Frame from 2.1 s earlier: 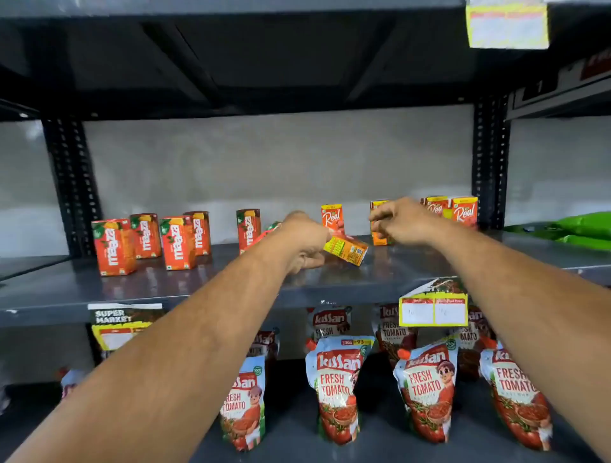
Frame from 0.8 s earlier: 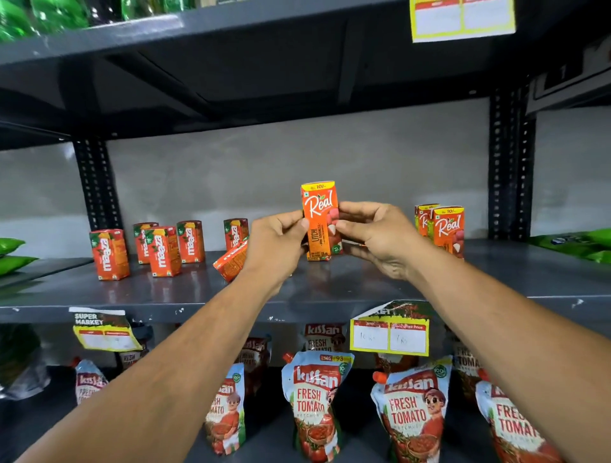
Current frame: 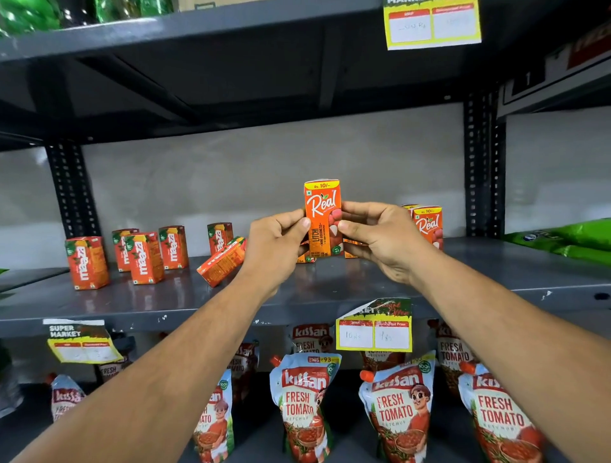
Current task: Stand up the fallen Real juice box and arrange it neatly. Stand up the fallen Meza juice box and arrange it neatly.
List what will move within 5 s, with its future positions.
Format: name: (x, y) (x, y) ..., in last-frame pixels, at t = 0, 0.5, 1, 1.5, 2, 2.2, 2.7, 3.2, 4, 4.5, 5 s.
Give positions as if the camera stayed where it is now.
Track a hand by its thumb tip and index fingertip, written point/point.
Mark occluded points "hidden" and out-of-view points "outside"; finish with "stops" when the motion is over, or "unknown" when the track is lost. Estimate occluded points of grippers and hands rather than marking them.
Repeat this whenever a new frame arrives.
orange Real litchi juice box: (324, 218) (350, 221) (357, 242) stops
red Maaza juice box: (222, 262) (222, 262) (222, 262) (222, 262) (222, 262) (222, 262) (223, 261) (223, 223) (237, 223) (223, 232) (193, 250)
left hand: (306, 220)/(312, 210) (336, 223)/(343, 217) (344, 247)/(346, 239) (345, 248)/(345, 238) (225, 207)/(228, 203) (189, 231)/(195, 233) (209, 258)/(224, 259) (210, 234)/(213, 221) (219, 233)/(226, 219) (204, 240)/(210, 228) (178, 259)/(176, 249)
right hand: (337, 226)/(334, 206) (359, 223)/(356, 208) (368, 247)/(365, 232) (368, 246)/(366, 231) (312, 222)/(307, 214) (249, 246)/(246, 241) (220, 276)/(227, 268) (231, 241)/(235, 220) (249, 242)/(250, 219) (232, 248)/(236, 225) (198, 259)/(203, 248)

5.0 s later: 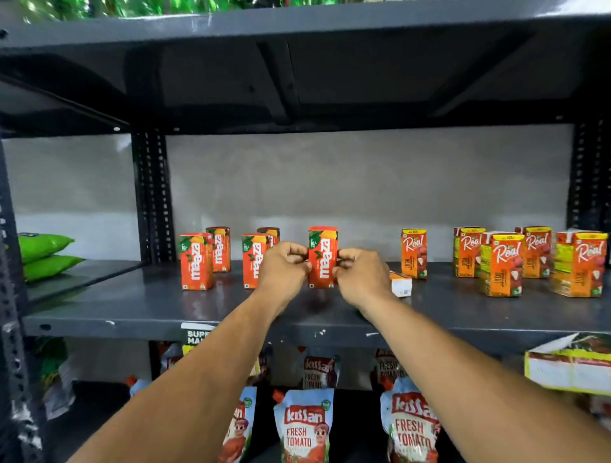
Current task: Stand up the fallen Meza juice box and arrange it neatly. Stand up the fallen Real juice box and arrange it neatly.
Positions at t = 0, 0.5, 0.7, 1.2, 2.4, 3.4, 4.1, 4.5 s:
orange Real litchi juice box: (399, 284) (399, 284) (398, 284) (396, 284) (423, 224) (434, 248) (428, 264) (427, 264)
left hand: (309, 266)/(312, 255) (305, 273)/(308, 259) (297, 261)/(297, 252) (390, 260)/(386, 269) (413, 248)/(413, 226) (429, 270)/(433, 247) (419, 286)/(408, 260) (503, 265)/(492, 237)
right hand: (333, 268)/(331, 255) (331, 277)/(327, 265) (354, 261)/(344, 250) (416, 268)/(402, 265) (440, 246)/(438, 228) (450, 263)/(440, 241) (448, 274)/(442, 256) (542, 243)/(535, 220)

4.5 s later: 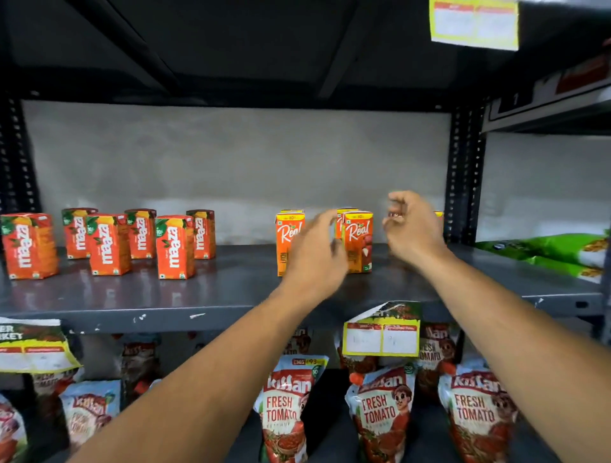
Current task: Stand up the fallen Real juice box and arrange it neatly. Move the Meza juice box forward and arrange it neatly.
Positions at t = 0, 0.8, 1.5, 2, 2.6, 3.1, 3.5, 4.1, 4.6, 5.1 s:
left hand: (338, 241)/(336, 215) (377, 252)/(371, 256) (292, 257)/(297, 265) (163, 231)/(153, 198) (147, 268)/(175, 258) (157, 271)/(182, 258) (67, 251)/(71, 226) (81, 268)/(111, 260) (75, 261)/(104, 252) (72, 260)/(98, 251)
right hand: (387, 220)/(386, 199) (374, 256)/(363, 244) (311, 260)/(302, 261) (268, 245)/(256, 227) (177, 262)/(179, 251) (183, 259)/(183, 246) (190, 243)/(191, 216) (100, 262)/(109, 260) (111, 256)/(109, 251) (109, 258)/(121, 241)

